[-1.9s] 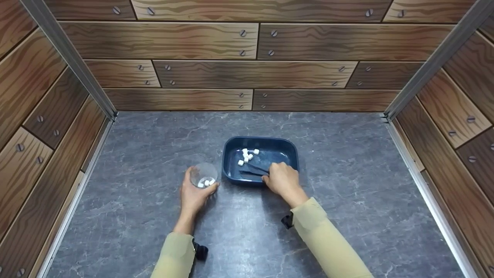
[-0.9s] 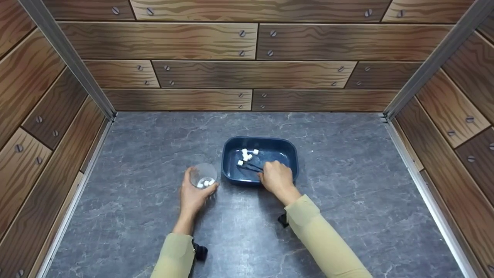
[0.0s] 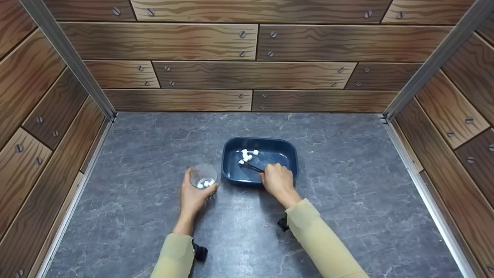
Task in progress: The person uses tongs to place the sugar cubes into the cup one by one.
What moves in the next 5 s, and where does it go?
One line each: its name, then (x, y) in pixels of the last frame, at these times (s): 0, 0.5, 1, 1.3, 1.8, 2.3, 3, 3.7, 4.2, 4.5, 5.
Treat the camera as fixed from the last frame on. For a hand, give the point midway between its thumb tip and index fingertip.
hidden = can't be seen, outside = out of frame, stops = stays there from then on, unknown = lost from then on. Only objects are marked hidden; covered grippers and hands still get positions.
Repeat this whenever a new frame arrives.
black tongs: (255, 168) (254, 168) (247, 167) (240, 168) (229, 172) (244, 167) (264, 165) (270, 163) (270, 162) stops
white sugar cube: (241, 162) (239, 160) (231, 159) (222, 159) (209, 176) hidden hidden hidden hidden hidden hidden
right hand: (270, 177) (270, 179) (263, 179) (257, 180) (249, 186) (260, 179) (278, 174) (286, 174) (285, 173) stops

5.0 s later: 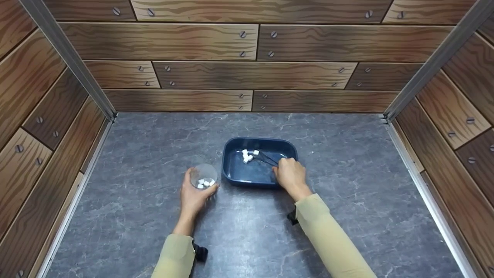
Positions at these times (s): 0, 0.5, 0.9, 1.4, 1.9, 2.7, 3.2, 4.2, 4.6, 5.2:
black tongs: (268, 160) (268, 160) (268, 160) (268, 160) (270, 160) (265, 160) (240, 168) (255, 166) (261, 165) (263, 170)
white sugar cube: (256, 152) (255, 152) (256, 152) (256, 153) (257, 152) (248, 149) (222, 159) hidden hidden hidden
right hand: (283, 171) (284, 170) (284, 170) (284, 170) (284, 172) (278, 171) (259, 181) (269, 178) (276, 176) (278, 181)

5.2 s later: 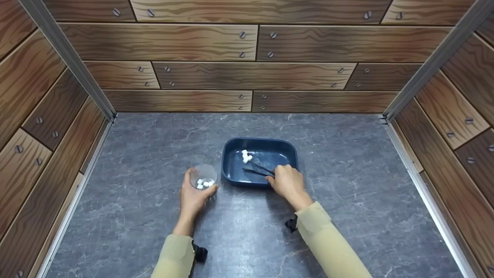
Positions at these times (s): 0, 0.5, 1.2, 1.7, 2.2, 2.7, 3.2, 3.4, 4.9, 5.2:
black tongs: (262, 170) (259, 168) (258, 167) (259, 167) (254, 166) (242, 166) (228, 175) (227, 176) (264, 164) (262, 162)
white sugar cube: (245, 160) (245, 160) (244, 161) (244, 160) (238, 157) (223, 157) (207, 167) hidden hidden hidden
right hand: (277, 181) (276, 178) (275, 177) (275, 177) (271, 178) (261, 179) (248, 187) (247, 188) (279, 175) (279, 173)

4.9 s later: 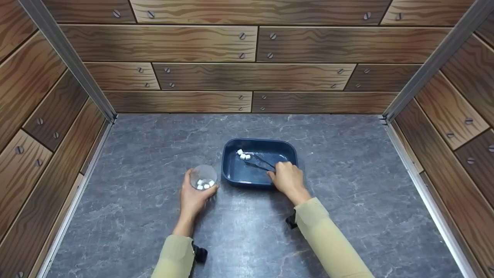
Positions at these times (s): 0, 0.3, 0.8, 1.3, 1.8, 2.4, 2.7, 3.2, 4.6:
black tongs: (264, 164) (262, 163) (262, 162) (263, 161) (264, 162) (262, 162) (259, 163) (249, 163) (253, 166)
white sugar cube: (248, 157) (248, 157) (249, 155) (250, 154) (251, 155) (249, 154) (245, 153) (232, 153) hidden
right hand: (279, 176) (278, 173) (278, 172) (279, 172) (279, 173) (277, 174) (274, 174) (267, 176) (268, 176)

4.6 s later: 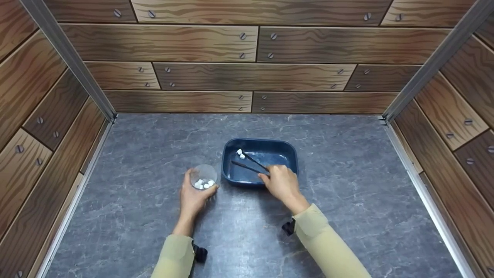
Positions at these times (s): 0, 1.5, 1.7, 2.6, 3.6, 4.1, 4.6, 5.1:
black tongs: (253, 166) (255, 162) (255, 162) (257, 163) (257, 163) (244, 164) (228, 173) (240, 167)
white sugar cube: (242, 156) (242, 156) (242, 156) (244, 156) (242, 154) (226, 155) (207, 166) hidden
right hand: (268, 176) (272, 174) (272, 174) (274, 173) (273, 175) (263, 178) (249, 186) (257, 180)

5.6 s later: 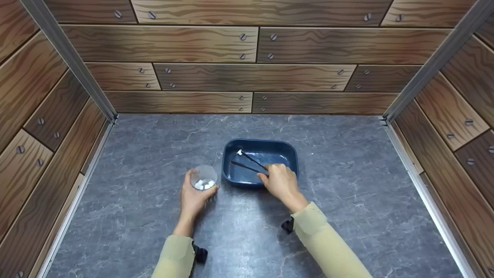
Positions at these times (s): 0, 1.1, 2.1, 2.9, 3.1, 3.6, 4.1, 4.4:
black tongs: (252, 165) (254, 161) (252, 160) (252, 161) (252, 161) (251, 160) (240, 163) (231, 167)
white sugar cube: (239, 152) (239, 152) (239, 153) (239, 154) (238, 153) (235, 151) (222, 153) (211, 158)
right hand: (267, 174) (271, 173) (269, 171) (271, 172) (271, 173) (268, 172) (261, 177) (254, 181)

